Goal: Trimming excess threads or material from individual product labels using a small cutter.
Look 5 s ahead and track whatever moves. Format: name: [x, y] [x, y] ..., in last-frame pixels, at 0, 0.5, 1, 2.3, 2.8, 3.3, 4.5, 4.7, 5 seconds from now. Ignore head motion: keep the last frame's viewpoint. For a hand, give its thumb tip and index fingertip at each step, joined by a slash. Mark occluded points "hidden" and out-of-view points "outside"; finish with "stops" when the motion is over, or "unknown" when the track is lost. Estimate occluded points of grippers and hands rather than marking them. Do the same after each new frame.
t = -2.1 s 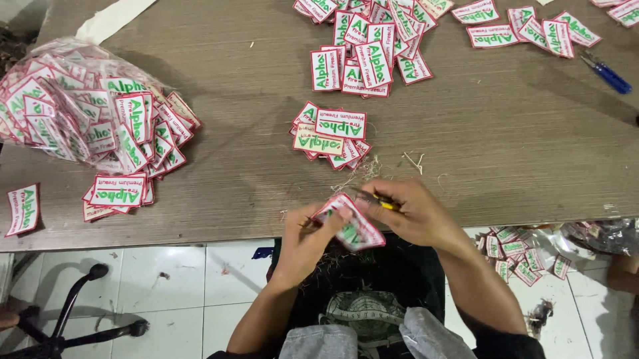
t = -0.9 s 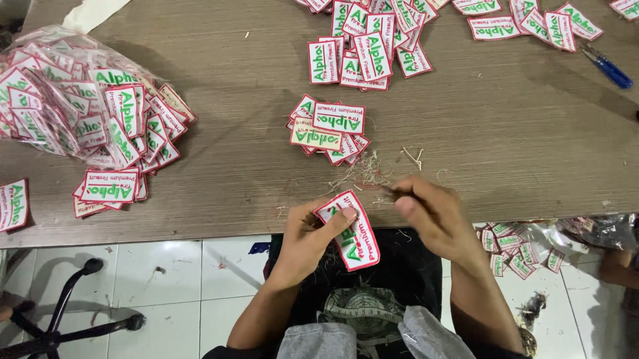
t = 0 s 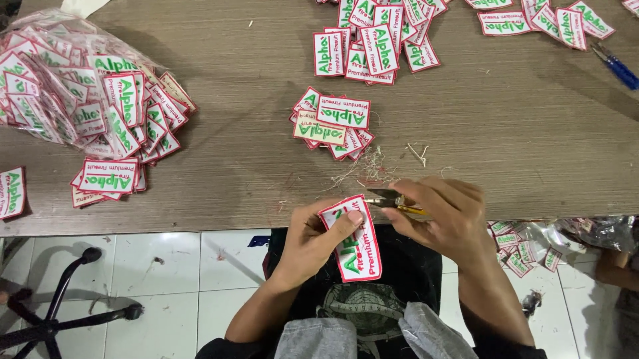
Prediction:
red-bordered white Alpha label: [353, 237] [357, 243] [355, 222] [354, 204] [362, 205] [362, 207] [365, 214] [366, 219] [372, 208]
yellow thread snips: [397, 202] [414, 207] [401, 223] [392, 205] [414, 203] [404, 208] [418, 208] [408, 209] [419, 200]
left hand: [359, 214]/[361, 222] [363, 222]/[368, 222] [346, 203]/[346, 176] [365, 217]/[366, 221] [370, 219]/[374, 220] [332, 182]/[339, 180] [356, 218]/[360, 215] [371, 236]/[362, 216] [329, 189]/[339, 177]
right hand: [385, 204]/[394, 186] [396, 207]/[402, 191] [380, 225]/[379, 231] [384, 210]/[393, 193] [395, 211]/[397, 199] [380, 202]/[381, 214] [400, 214]/[417, 201] [382, 207]/[388, 217] [390, 197]/[393, 215]

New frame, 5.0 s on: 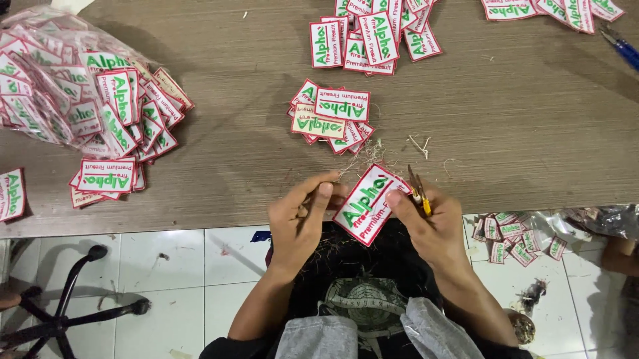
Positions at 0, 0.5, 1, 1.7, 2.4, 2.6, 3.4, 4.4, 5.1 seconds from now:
red-bordered white Alpha label: [372, 204] [379, 203] [363, 184] [387, 193] [358, 211] [356, 211] [347, 217] [366, 209] [379, 193]
yellow thread snips: [420, 195] [425, 198] [399, 207] [451, 197] [414, 195] [421, 200] [388, 215] [420, 211] [436, 201]
left hand: [328, 186]/[338, 174] [358, 202]/[366, 205] [352, 200]/[358, 197] [290, 165]/[301, 163] [362, 210]/[346, 227] [364, 201]/[347, 227] [357, 208]/[354, 218] [358, 221]/[327, 149] [294, 174]/[268, 144]
right hand: [391, 193]/[394, 211] [396, 192]/[399, 211] [384, 209]/[404, 200] [396, 195]/[433, 205] [389, 191]/[389, 201] [400, 187]/[397, 180] [377, 214]/[387, 208] [393, 203]/[394, 217] [403, 190]/[400, 208]

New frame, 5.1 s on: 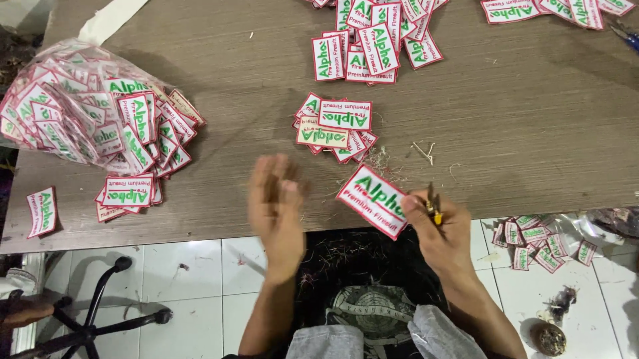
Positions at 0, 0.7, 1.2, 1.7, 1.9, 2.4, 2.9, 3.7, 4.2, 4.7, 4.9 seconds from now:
red-bordered white Alpha label: [376, 200] [346, 208] [341, 201] [342, 192] [339, 185] [348, 206] [344, 205] [387, 206] [375, 209] [339, 187] [340, 192]
yellow thread snips: [433, 206] [460, 194] [405, 205] [425, 196] [442, 194] [404, 211] [419, 201] [444, 189] [422, 185] [398, 206] [396, 205]
left hand: [293, 184]/[268, 157] [343, 191]/[341, 189] [337, 187]/[334, 177] [340, 182]/[336, 172] [328, 178]/[322, 163] [360, 205]/[356, 204] [352, 192]/[348, 187] [400, 273]/[400, 260] [379, 227]/[374, 222] [357, 199]/[353, 190] [354, 205]/[352, 196]
right hand: [400, 197]/[398, 215] [434, 189]/[428, 192] [372, 211]/[378, 210] [393, 194]/[395, 206] [418, 182]/[409, 198] [383, 200]/[388, 226] [420, 190]/[402, 200] [412, 184]/[410, 185] [396, 182]/[395, 185] [385, 209]/[397, 198] [382, 212]/[395, 197]

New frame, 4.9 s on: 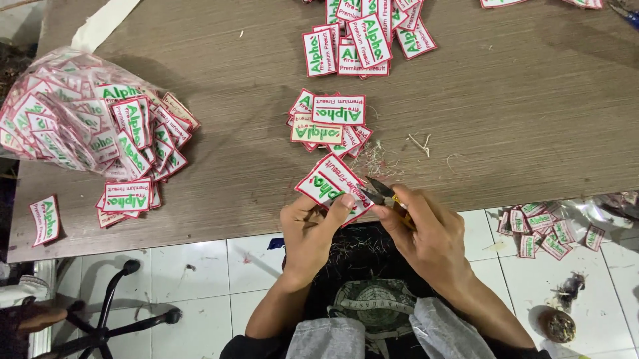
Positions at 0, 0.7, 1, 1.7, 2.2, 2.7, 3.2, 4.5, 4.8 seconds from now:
red-bordered white Alpha label: [334, 189] [331, 194] [333, 203] [333, 203] [340, 208] [332, 200] [334, 199] [344, 198] [346, 197]
yellow thread snips: [391, 200] [400, 223] [390, 218] [387, 220] [392, 224] [398, 220] [386, 219] [399, 215] [397, 225]
left hand: [349, 202]/[347, 193] [345, 202]/[337, 201] [351, 210]/[343, 213] [349, 211]/[345, 214] [354, 220]/[344, 204] [344, 207]/[338, 224] [338, 213]/[349, 207] [353, 213]/[346, 194] [352, 212]/[340, 184]
right hand: [378, 208]/[390, 193] [387, 230]/[404, 206] [382, 224]/[397, 211] [383, 231]/[396, 208] [391, 226]/[392, 214] [386, 227]/[405, 210] [377, 224]/[394, 208] [392, 221]/[403, 204] [387, 224]/[399, 212]

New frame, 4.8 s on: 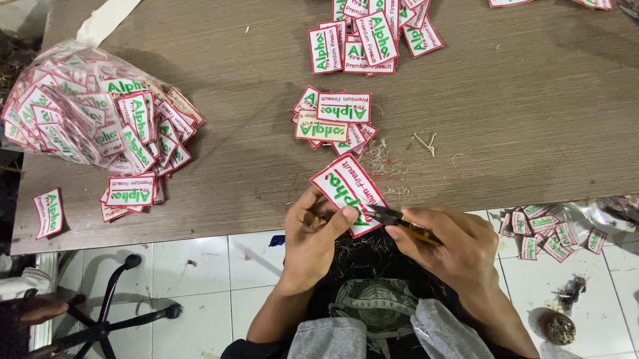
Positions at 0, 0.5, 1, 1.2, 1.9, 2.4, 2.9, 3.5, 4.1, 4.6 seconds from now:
red-bordered white Alpha label: [350, 194] [354, 197] [351, 191] [350, 193] [356, 194] [354, 193] [351, 200] [357, 199] [349, 204] [338, 197]
yellow thread snips: [401, 222] [397, 222] [403, 219] [402, 218] [414, 233] [403, 216] [398, 218] [418, 233] [397, 193] [391, 218]
left hand: [357, 209]/[345, 181] [360, 211]/[344, 179] [354, 208]/[351, 193] [358, 214]/[353, 206] [345, 204]/[352, 214] [345, 207]/[350, 219] [352, 213]/[344, 236] [353, 213]/[354, 226] [350, 215]/[345, 229] [342, 213]/[346, 213]
right hand: [392, 222]/[404, 210] [390, 223]/[401, 210] [393, 227]/[413, 216] [391, 224]/[414, 216] [399, 246]/[420, 220] [390, 221]/[408, 210] [385, 224]/[404, 213] [386, 230]/[407, 217] [397, 186]/[394, 176] [370, 224]/[393, 211]

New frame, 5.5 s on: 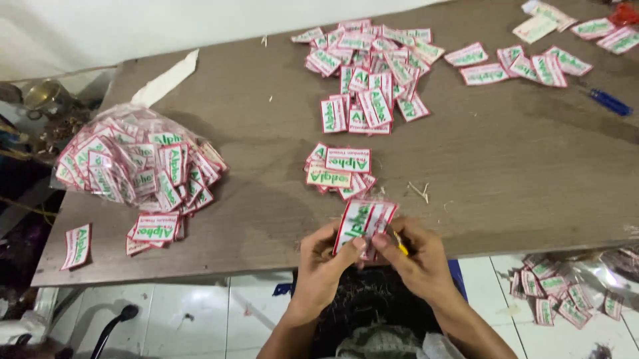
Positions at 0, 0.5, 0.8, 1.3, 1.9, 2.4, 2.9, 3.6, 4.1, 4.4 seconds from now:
red-bordered white Alpha label: [363, 229] [344, 221] [346, 220] [349, 219] [351, 211] [349, 208] [349, 214] [357, 211] [355, 215] [355, 219]
yellow thread snips: [397, 240] [382, 221] [379, 220] [378, 219] [375, 255] [391, 275] [379, 228] [389, 225] [387, 228] [395, 232]
left hand: [361, 240]/[366, 240] [341, 226]/[350, 218] [342, 230]/[351, 220] [353, 227]/[356, 226] [350, 231]/[361, 219] [344, 221]/[352, 209] [340, 223]/[350, 215] [346, 222]/[355, 214] stops
right hand: [377, 242]/[380, 242] [370, 227]/[386, 211] [369, 228]/[381, 212] [363, 227]/[378, 209] [367, 239]/[363, 218] [358, 267]/[364, 254] [368, 235]/[381, 220] [378, 229]/[400, 221] [374, 235]/[391, 220] [380, 238]/[402, 230]

